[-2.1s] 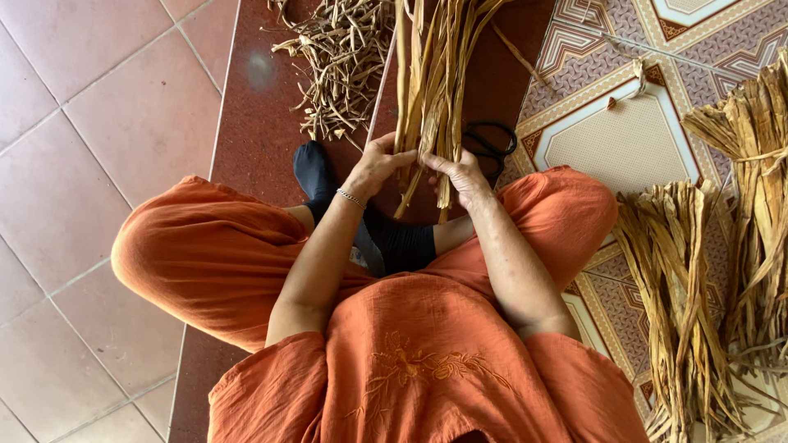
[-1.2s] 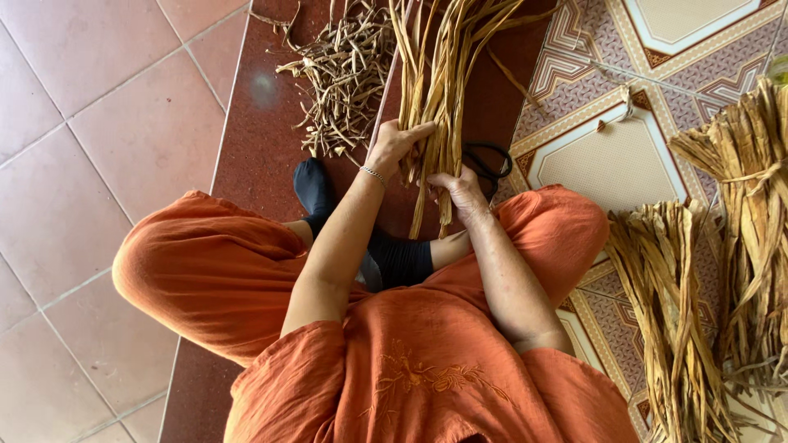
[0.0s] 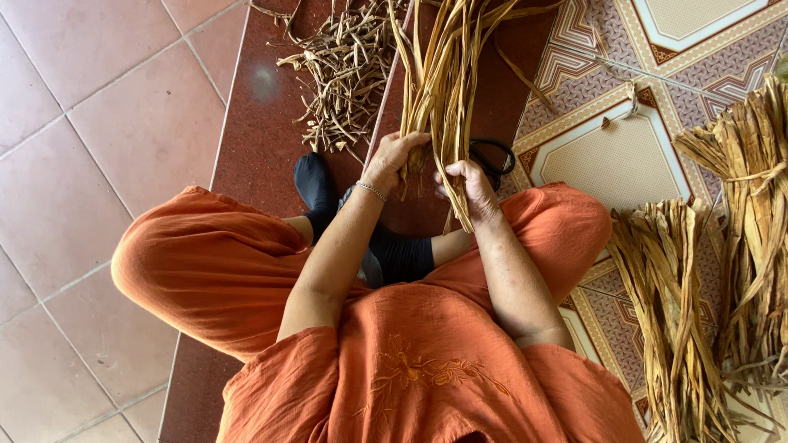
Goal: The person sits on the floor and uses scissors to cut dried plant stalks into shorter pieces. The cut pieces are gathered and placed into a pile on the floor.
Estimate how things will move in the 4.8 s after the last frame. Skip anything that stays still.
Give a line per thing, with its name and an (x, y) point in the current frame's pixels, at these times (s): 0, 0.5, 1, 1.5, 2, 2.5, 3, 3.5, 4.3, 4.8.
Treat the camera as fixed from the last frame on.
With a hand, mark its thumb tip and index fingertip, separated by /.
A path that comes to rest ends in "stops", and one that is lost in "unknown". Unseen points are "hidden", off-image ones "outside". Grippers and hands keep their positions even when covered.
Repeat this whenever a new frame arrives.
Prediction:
thick bunch of dried stalks: (441, 80) (441, 82) (459, 90) (421, 81) (426, 87) (421, 85) (428, 88) (431, 91) (424, 85) (432, 83)
left hand: (423, 137)/(423, 139) (421, 150)/(419, 145) (416, 184)/(414, 180) (402, 162)/(400, 157) (416, 154)/(412, 149) (405, 142)/(404, 130) (415, 150)/(411, 137) (413, 169)/(409, 159) (405, 161)/(402, 155) (416, 151)/(414, 144)
right hand: (449, 165)/(441, 164) (435, 172)/(435, 163) (444, 157)/(452, 147) (438, 166)/(440, 158) (436, 163)/(433, 159) (431, 177)/(430, 164) (426, 179)/(425, 165) (427, 179)/(428, 167) (428, 177)/(430, 167) (438, 170)/(439, 164)

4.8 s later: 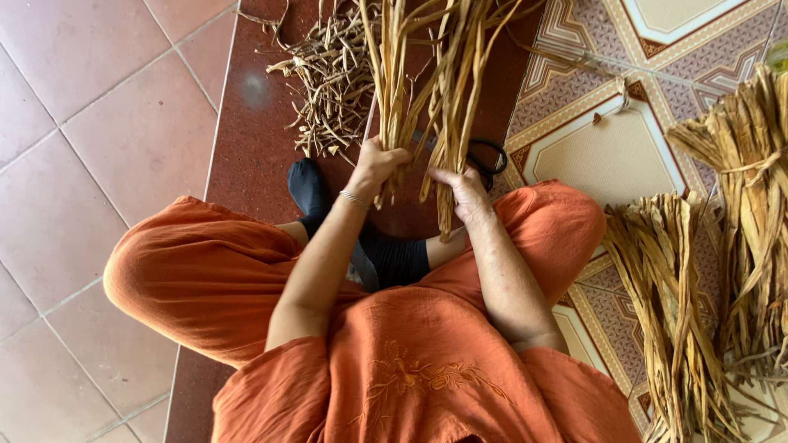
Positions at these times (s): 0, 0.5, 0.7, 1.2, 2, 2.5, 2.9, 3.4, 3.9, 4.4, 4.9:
thick bunch of dried stalks: (421, 84) (421, 85) (427, 85) (429, 81) (436, 89) (429, 86) (414, 85) (421, 84) (425, 84) (429, 90) (427, 84)
left hand: (409, 153)/(407, 146) (410, 162)/(407, 159) (419, 159)/(414, 157) (412, 164)/(409, 161) (413, 186)/(412, 185) (424, 178)/(419, 165) (411, 158)/(406, 154) (416, 162)/(413, 151) (421, 164)/(417, 150) (428, 180)/(424, 164) (429, 183)/(425, 164)
right hand: (432, 172)/(433, 165) (425, 170)/(427, 159) (423, 173)/(423, 161) (431, 159)/(446, 151) (438, 157)/(439, 147) (434, 154)/(437, 150) (429, 162)/(432, 157) (436, 152)/(433, 153) (444, 145)/(430, 154) (456, 139)/(439, 144) (452, 139)/(446, 141)

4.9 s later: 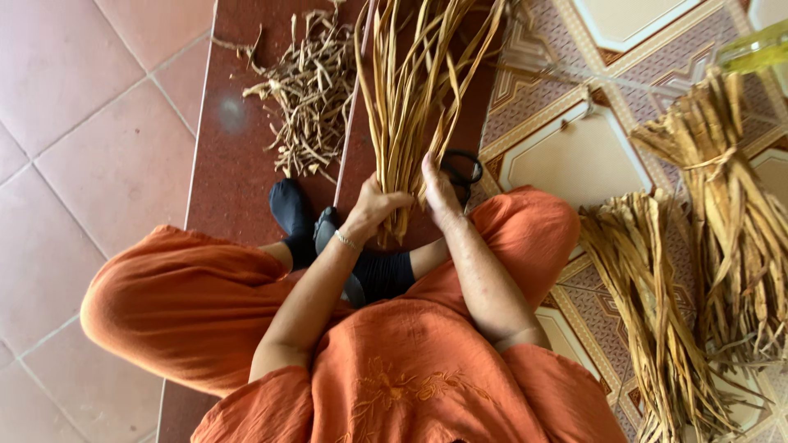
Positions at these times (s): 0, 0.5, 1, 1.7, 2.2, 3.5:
thick bunch of dried stalks: (404, 105) (410, 90) (410, 94) (471, 106) outside (313, 39)
left hand: (412, 198)/(407, 180) (400, 169)/(392, 163) (400, 182)/(397, 174) (420, 229)/(424, 204) (455, 121)/(432, 19) (284, 61)/(284, 44)
right hand: (431, 155)/(427, 158) (410, 180)/(408, 166) (404, 186)/(400, 190) (451, 119)/(439, 91) (448, 29)/outside (341, 143)/(322, 61)

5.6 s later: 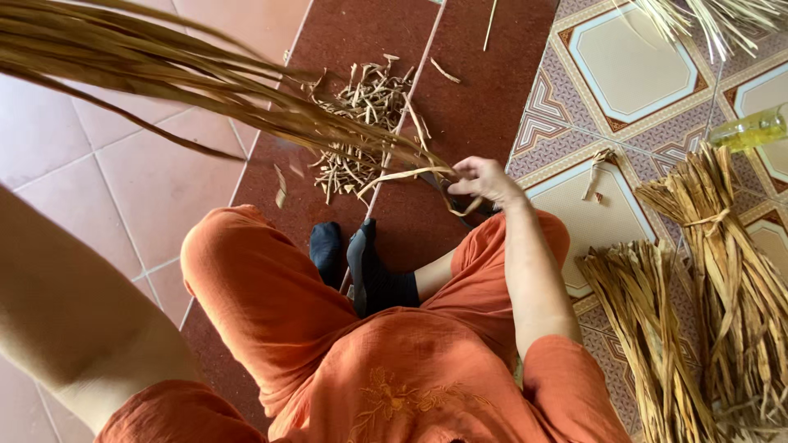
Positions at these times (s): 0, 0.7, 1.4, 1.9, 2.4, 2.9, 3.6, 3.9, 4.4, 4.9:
thick bunch of dried stalks: (209, 80) (325, 103) (346, 105) (381, 108) (386, 116) (378, 110) (328, 94) (169, 109) (193, 98) (283, 103)
thin bunch of long dried stalks: hidden hidden hidden hidden hidden (424, 81) (451, 110) (620, 13) (557, 99) (543, 156)
left hand: (6, 41)/(0, 34) (349, 91)/(361, 75) (368, 86)/(371, 80) (392, 103)/(403, 86) (402, 101)/(410, 87) (401, 99)/(403, 90) (349, 64)/(355, 87) (174, 69)/(166, 80) (213, 90)/(217, 93) (298, 97)/(307, 113)
right hand: (451, 189)/(453, 174) (438, 142)/(431, 129) (372, 188)/(387, 166) (428, 115)/(415, 104) (402, 124)/(392, 105) (408, 122)/(408, 102) (457, 83)/(443, 110) outside (665, 123)/(631, 110) (568, 171)/(565, 182)

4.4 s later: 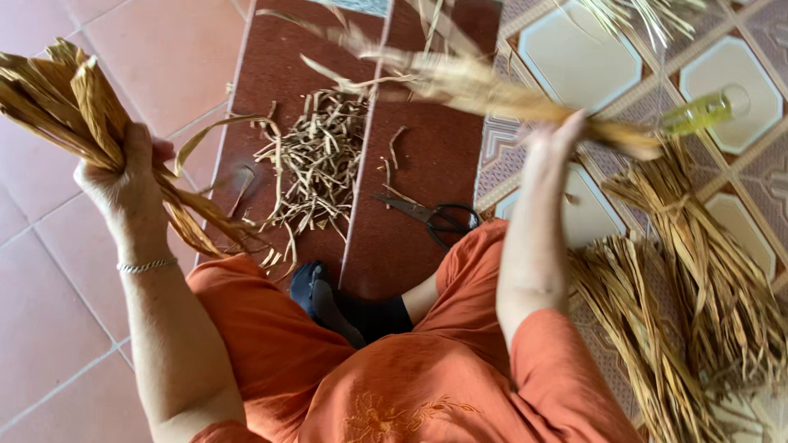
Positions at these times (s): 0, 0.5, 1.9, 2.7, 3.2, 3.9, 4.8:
thick bunch of dried stalks: (117, 141) (214, 134) (256, 154) (268, 157) (277, 169) (293, 169) (293, 153)
thin bunch of long dried stalks: (492, 96) (489, 151) (458, 128) stops
black-handled scissors: (431, 218) (431, 218) (347, 189) (365, 179) (359, 194) (362, 190) (361, 201)
left hand: (138, 131)/(143, 133) (229, 127)/(241, 141) (285, 158)/(286, 162) (287, 160)/(291, 155) (299, 172)/(304, 174) (308, 170)/(322, 175) (316, 161)/(321, 139)
right hand: (589, 106)/(559, 97) (514, 162)/(513, 173) (364, 214)/(339, 164) (370, 205)/(359, 164) (377, 219)/(349, 168) (363, 209)/(352, 178) (362, 235)/(357, 175)

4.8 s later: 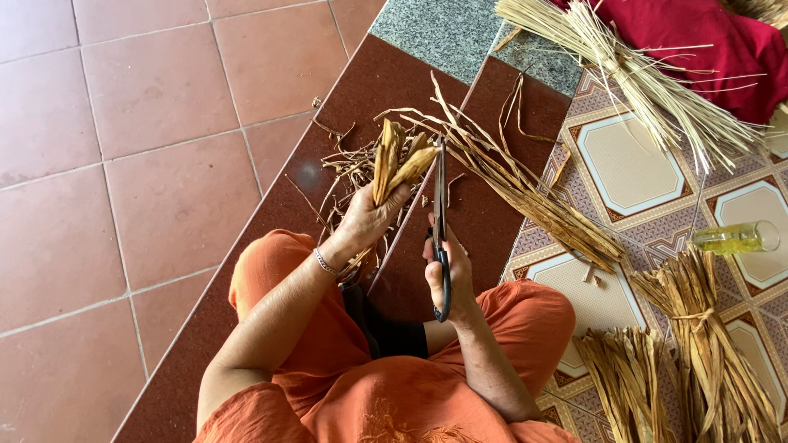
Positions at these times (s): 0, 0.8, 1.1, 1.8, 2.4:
thick bunch of dried stalks: (387, 182) (397, 192) (399, 186) (425, 199) (413, 187)
black-handled scissors: (440, 236) (444, 232) (457, 218) (486, 174) (492, 186)
left hand: (406, 194)/(411, 178) (415, 210)/(417, 194) (414, 204)/(413, 196) (429, 214)/(425, 199) (416, 198)/(422, 199)
right hand: (432, 265)/(434, 216) (436, 251)/(440, 216) (448, 241)/(441, 212) (443, 195)/(454, 189) (478, 207)/(475, 191)

